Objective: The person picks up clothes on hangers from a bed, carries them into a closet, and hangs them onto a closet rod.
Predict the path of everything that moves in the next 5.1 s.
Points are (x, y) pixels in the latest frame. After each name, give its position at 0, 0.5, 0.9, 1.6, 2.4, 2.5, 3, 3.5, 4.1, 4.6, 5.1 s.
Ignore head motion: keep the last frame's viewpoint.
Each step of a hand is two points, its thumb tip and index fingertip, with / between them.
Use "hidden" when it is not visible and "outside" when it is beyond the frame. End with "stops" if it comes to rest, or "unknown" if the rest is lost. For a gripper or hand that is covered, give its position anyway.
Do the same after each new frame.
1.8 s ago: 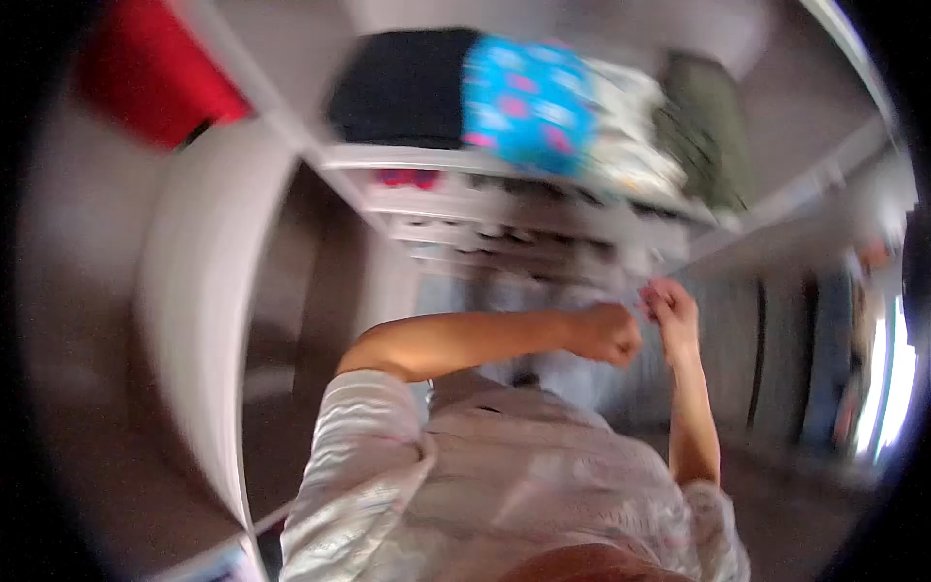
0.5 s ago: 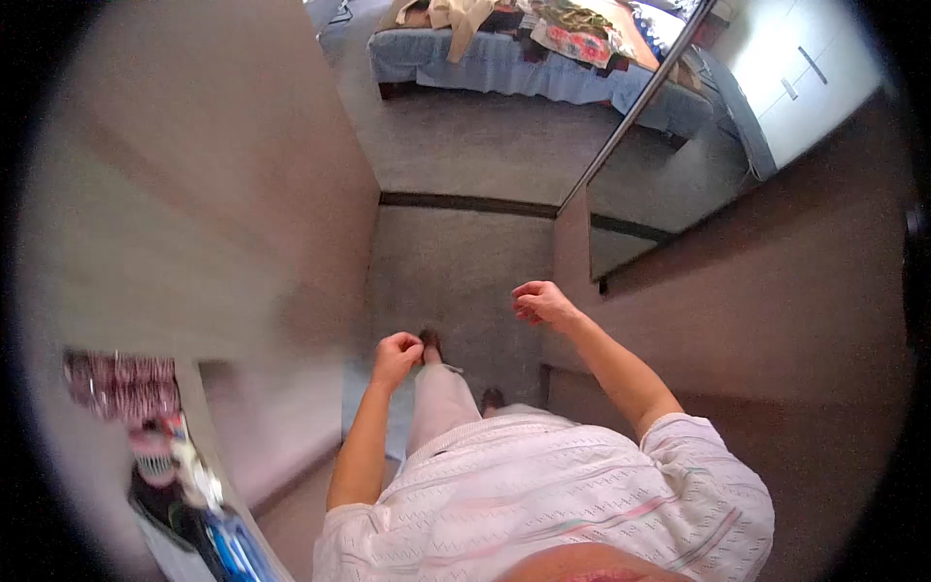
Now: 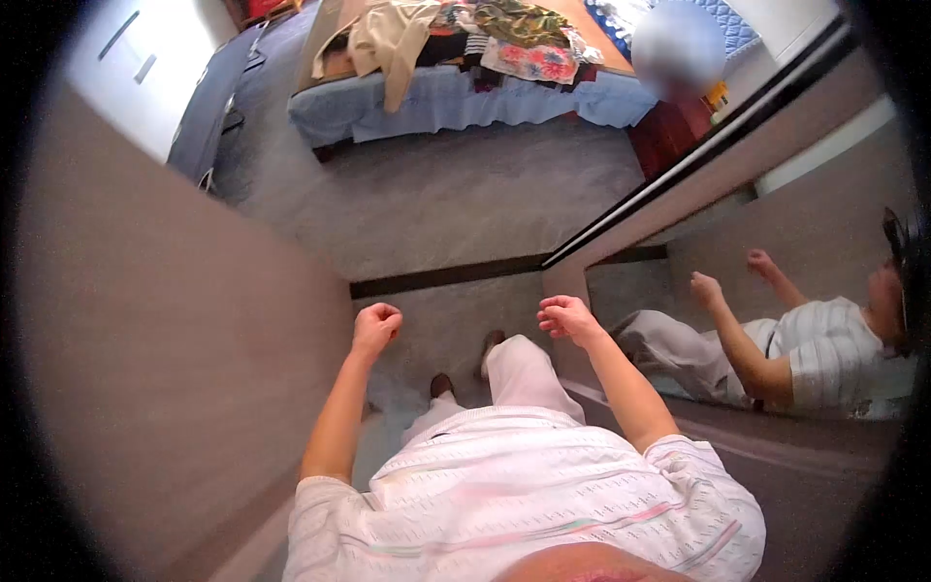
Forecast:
bunch of clothes on hangers with green floral top: (524, 29) (524, 29) (524, 29) (524, 29) (490, 31) (489, 29) (490, 29) (489, 27) (491, 26) (492, 10) (492, 12)
left hand: (397, 309)/(398, 311) (429, 136)/(430, 139) (414, 73)/(415, 75) (475, 17)/(475, 19) (474, 29)/(472, 33) (473, 29)/(472, 33) (472, 30)/(471, 34) (472, 30)/(471, 34) (471, 34)/(470, 37) outside/(505, 2) outside/(508, 2)
right hand: (541, 298)/(537, 295) (532, 121)/(528, 124) (516, 59)/(513, 63) (534, 18)/(533, 21) (502, 8)/(505, 7) (501, 6)/(504, 5) (496, 8)/(501, 2) (498, 1)/(500, 4) (499, 0)/outside (508, 4)/(505, 1) (508, 7)/(509, 7)

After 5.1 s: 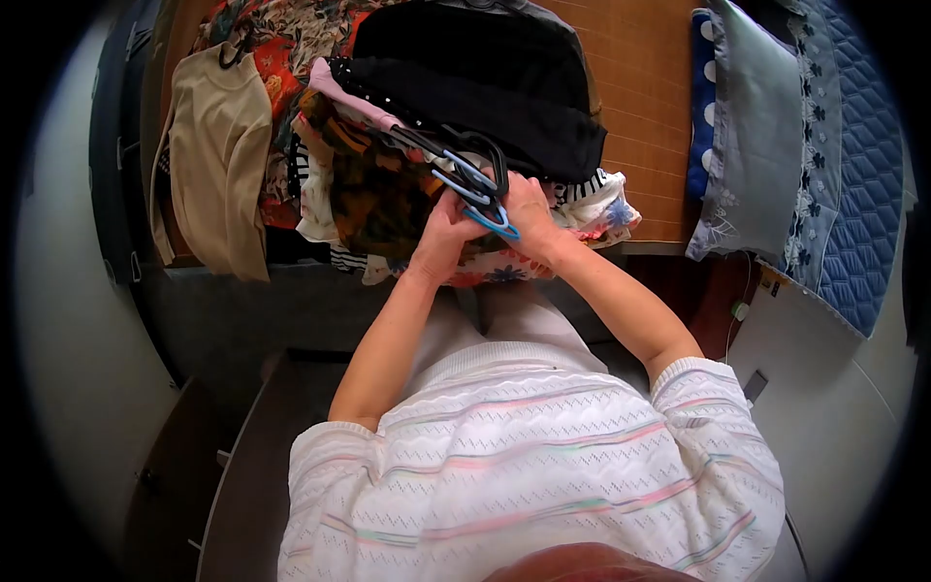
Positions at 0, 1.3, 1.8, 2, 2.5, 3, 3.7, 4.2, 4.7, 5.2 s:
navy sweater with red collar on hanger: hidden hidden hidden hidden (493, 60) (493, 60) (493, 60) (476, 58) (489, 57) (508, 104)
bunch of clothes on hangers with green floral top: (444, 160) (442, 175) (442, 169) (444, 168) (445, 157) (428, 160) (443, 163) (430, 171) (445, 162) (425, 177)
left hand: (491, 213)/(486, 188) (460, 220)/(456, 211) (458, 223)/(449, 211) (455, 217)/(448, 207) (459, 217)/(456, 204) (464, 213)/(453, 198) (478, 207)/(478, 197) (467, 208)/(453, 195) (467, 208)/(454, 193) (467, 216)/(453, 196)
right hand: (478, 209)/(487, 189) (503, 80)/(495, 75) (506, 20)/outside (517, 18)/(516, 1) (491, 205)/(488, 188) (478, 218)/(457, 192) (483, 207)/(478, 187) (496, 25)/(491, 1) (504, 19)/outside (523, 152)/(512, 143)

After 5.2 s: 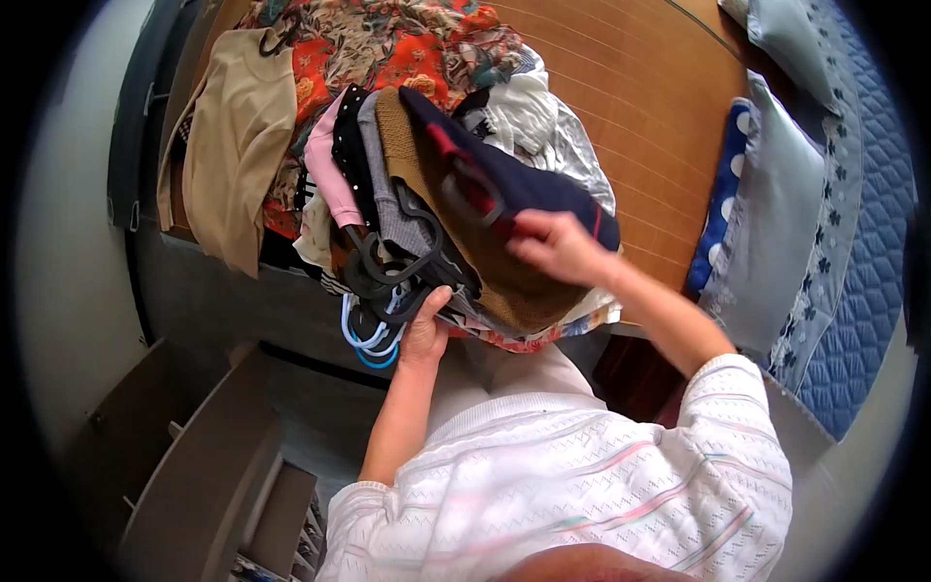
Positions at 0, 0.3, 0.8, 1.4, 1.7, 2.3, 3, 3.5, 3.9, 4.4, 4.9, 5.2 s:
beige sweater on black hanger: (237, 143) (237, 143) (237, 143) (237, 143) (237, 143) (237, 143) (237, 133) (244, 127) (158, 210) (192, 432) (267, 499) (272, 515)
navy sweater with red collar on hanger: (516, 182) (498, 253) (482, 328) (720, 357) (808, 386) (835, 431) (689, 193) (679, 213) (671, 223) (552, 434) (212, 502) (192, 509)
bunch of clothes on hangers with green floral top: (422, 226) (368, 219) (363, 228) (376, 294) (432, 217) (500, 169) (455, 186) stops
left hand: (446, 293)/(439, 267) (433, 331)/(426, 308) (394, 375)/(392, 345) (372, 553)/(401, 527) (419, 444)/(435, 399) (755, 330)/(759, 231) (299, 59)/(304, 53) (288, 40)/(286, 48) (72, 249)/(75, 233) (155, 558)/(145, 544) (230, 579)/(225, 572) outside/(243, 579)
right hand: (517, 241)/(509, 228) (462, 332)/(448, 307) (453, 396)/(438, 380) (821, 432)/(838, 408) (855, 459)/(875, 442) unknown

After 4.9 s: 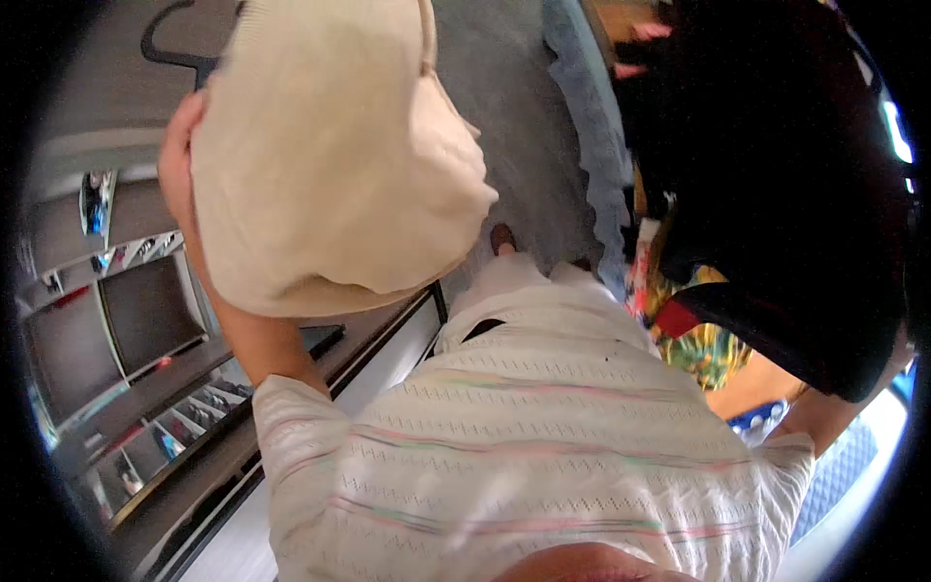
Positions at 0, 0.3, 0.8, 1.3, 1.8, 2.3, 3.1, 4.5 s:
beige sweater on black hanger: (335, 160) (260, 175) (184, 251) (155, 306) (109, 321) (112, 328) (111, 351) (108, 375)
navy sweater with red collar on hanger: (771, 196) (620, 63) (345, 53) (207, 147) (140, 222) (127, 286) (106, 334) (130, 313)
left hand: (207, 113)/(215, 99) (158, 173)/(168, 159) (138, 286)/(142, 276) (153, 311)/(156, 305) (129, 321)/(130, 319) (124, 326)/(125, 324) (118, 348)/(118, 348) (116, 381)/(118, 380)
right hand: (906, 287)/(903, 238) (768, 9)/outside (233, 5)/(241, 8) (130, 162)/(133, 167) (96, 237)/(99, 240) (97, 300)/(100, 303) (83, 340)/(83, 341) (91, 329)/(88, 327)

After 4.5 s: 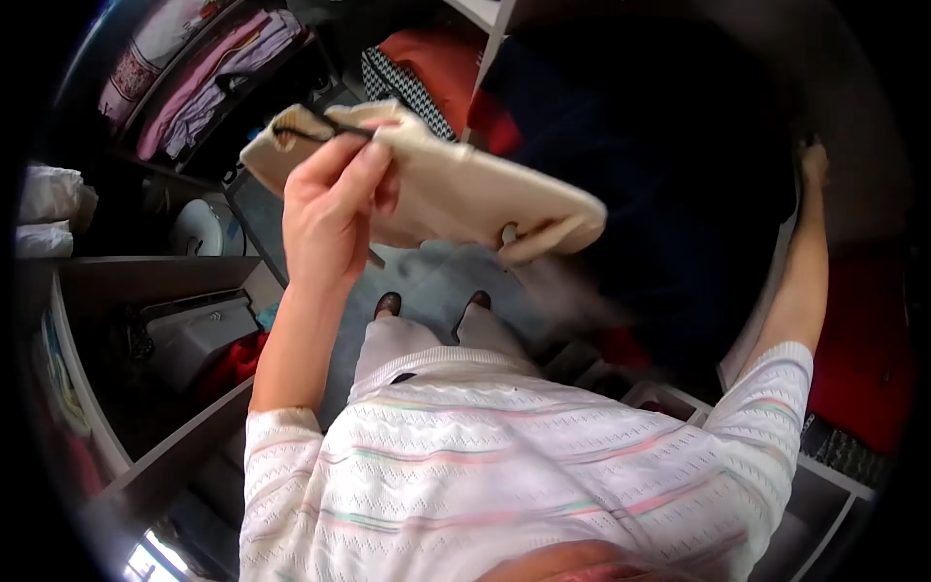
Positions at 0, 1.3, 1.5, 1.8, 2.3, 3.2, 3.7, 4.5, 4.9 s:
beige sweater on black hanger: (444, 186) (317, 286) (293, 308) (317, 299) (253, 381) (634, 396) hidden hidden hidden
navy sweater with red collar on hanger: (647, 182) (666, 166) stops

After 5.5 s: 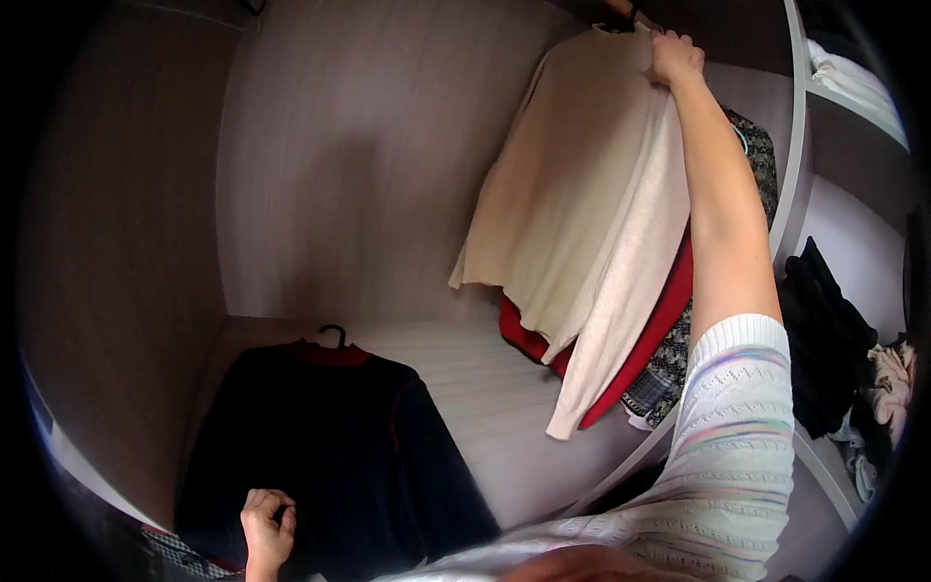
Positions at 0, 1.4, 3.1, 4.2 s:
beige sweater on black hanger: (589, 204) (610, 212) (570, 310) (570, 310)
navy sweater with red collar on hanger: (327, 458) (327, 458) (327, 458) (316, 437)
left hand: (288, 514)/(289, 509) (283, 493)/(282, 489) (286, 493)/(285, 489) (221, 499)/(220, 494)
right hand: (659, 72)/(655, 32) (726, 92)/(728, 98) (440, 274)/(450, 268) (414, 292)/(416, 296)

